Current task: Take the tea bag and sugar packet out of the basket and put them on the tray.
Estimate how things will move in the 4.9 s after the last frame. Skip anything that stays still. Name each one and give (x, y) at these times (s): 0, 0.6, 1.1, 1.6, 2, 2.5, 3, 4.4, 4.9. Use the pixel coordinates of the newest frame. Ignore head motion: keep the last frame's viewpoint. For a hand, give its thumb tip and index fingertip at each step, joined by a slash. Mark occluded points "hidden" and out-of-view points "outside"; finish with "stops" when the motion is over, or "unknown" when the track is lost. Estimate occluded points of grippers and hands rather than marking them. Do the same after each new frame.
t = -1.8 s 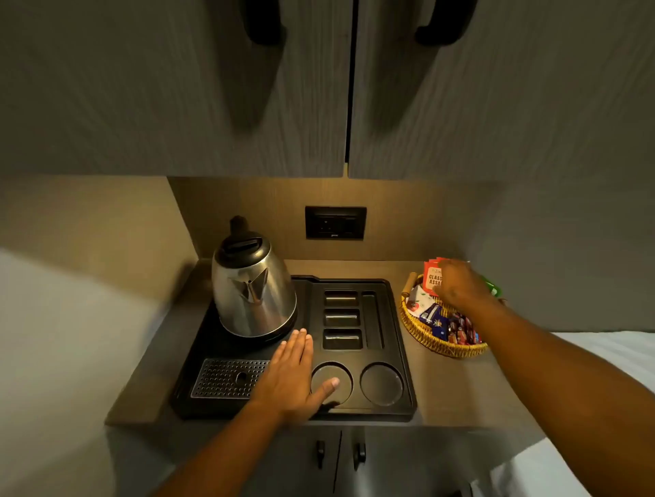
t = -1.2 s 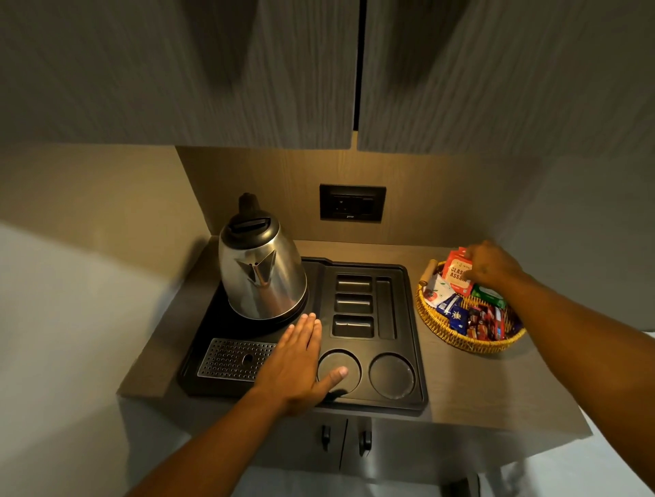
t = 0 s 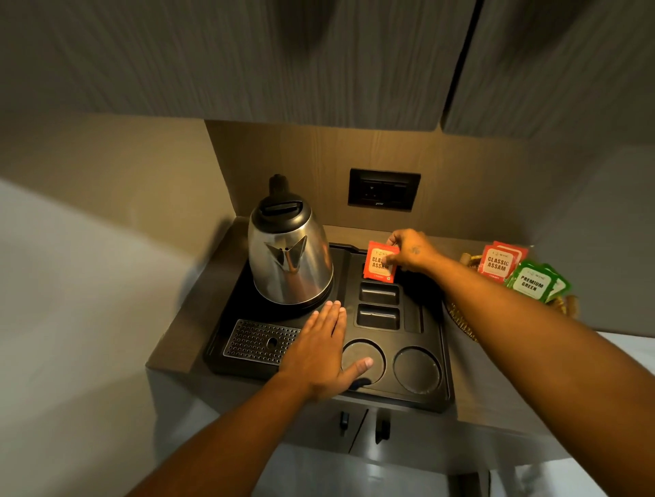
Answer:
green Premium Green tea bags: (531, 282) (526, 280) (532, 284) (387, 281) (379, 284) stops
white sugar packet with red logo: (466, 287) (466, 287) (466, 287) (466, 287) (466, 287) (469, 288) (384, 314) stops
blue sachet: (479, 302) (479, 302) (479, 302) (479, 302) (479, 302) (479, 302) (479, 302) (481, 291) (441, 287)
right hand: (384, 263)/(387, 251) (518, 291)/(543, 273) (533, 277)/(543, 274) (386, 272)/(387, 268) (429, 258)/(430, 246) (477, 291)/(480, 292) (387, 316)/(389, 309) (470, 276)/(483, 281) (399, 278)/(402, 279)

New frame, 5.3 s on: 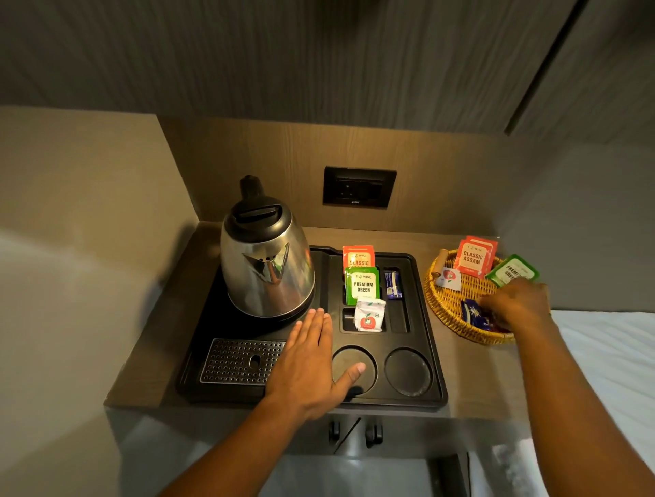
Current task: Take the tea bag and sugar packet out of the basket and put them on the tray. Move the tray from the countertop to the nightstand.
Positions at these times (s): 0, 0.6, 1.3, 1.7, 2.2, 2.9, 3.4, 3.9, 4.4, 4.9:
red Classic Assam tea bags: (358, 258) (358, 258) (358, 258) (358, 258) (358, 258) (438, 241) outside hidden hidden hidden
green Premium Green tea bags: (361, 286) (361, 286) (361, 286) (361, 286) (361, 286) (440, 277) outside hidden hidden hidden
white sugar packet with red logo: (369, 315) (369, 315) (369, 315) (369, 315) (369, 315) (446, 317) outside hidden hidden hidden
blue sachet: (393, 284) (393, 284) (393, 284) (393, 284) (393, 284) (477, 276) outside hidden hidden hidden
red-brown coffee sachet: (497, 319) (476, 259) (394, 304) (394, 304) (394, 304) (481, 310) outside hidden hidden hidden
black serving tray: (315, 325) (315, 325) (315, 325) (321, 333) (318, 328) (376, 321) outside hidden hidden hidden
steel electric kettle: (266, 256) (266, 256) (266, 256) (266, 256) (266, 256) (326, 211) outside hidden hidden hidden
left hand: (363, 362)/(328, 309) (362, 362)/(328, 310) (363, 361)/(328, 311) (214, 317)/(208, 312) (211, 297)/(208, 300) (247, 267)/(244, 277) outside/(638, 480) unknown
right hand: (477, 301)/(498, 302) (451, 271)/(462, 282) (422, 323)/(427, 337) (422, 314)/(422, 334) (421, 300)/(421, 320) (528, 314)/(525, 330) unknown

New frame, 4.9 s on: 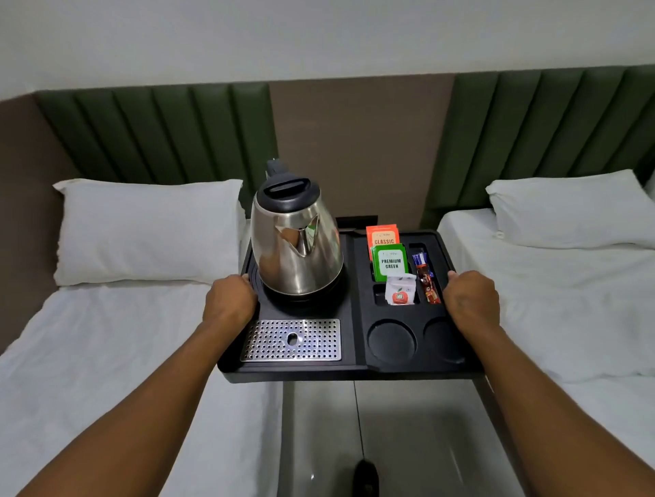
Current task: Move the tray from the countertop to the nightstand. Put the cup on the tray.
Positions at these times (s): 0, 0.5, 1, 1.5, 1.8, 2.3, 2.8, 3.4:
red Classic Assam tea bags: (383, 237) (358, 204) (353, 234) (354, 244) stops
green Premium Green tea bags: (390, 262) (363, 218) (355, 243) (356, 253) stops
white sugar packet with red logo: (400, 290) (369, 232) (358, 253) (359, 262) stops
blue sachet: (420, 260) (380, 216) (367, 242) (367, 251) stops
red-brown coffee sachet: (429, 287) (385, 228) (368, 250) (368, 260) stops
black serving tray: (350, 302) (342, 235) (340, 254) (340, 263) stops
steel electric kettle: (296, 235) (308, 204) (317, 237) (318, 247) stops
white cup: (395, 256) (395, 256) (395, 256) (395, 256) (395, 256) (398, 255) (357, 270) (357, 270)
white cup: (407, 250) (407, 250) (407, 250) (407, 250) (407, 250) (405, 252) (372, 266) (369, 271)
left hand: (241, 274)/(240, 293) (282, 224)/(282, 238) (298, 254)/(298, 258) (302, 262)/(303, 266) (306, 257)/(299, 265) (399, 264)/(394, 250) (363, 278)/(354, 264) (363, 278)/(354, 265)
right hand: (458, 269)/(457, 290) (397, 215)/(399, 230) (378, 247)/(378, 253) (378, 259)/(379, 262) (381, 251)/(381, 253) (404, 260)/(404, 248) (367, 274)/(371, 260) (365, 278)/(371, 266)

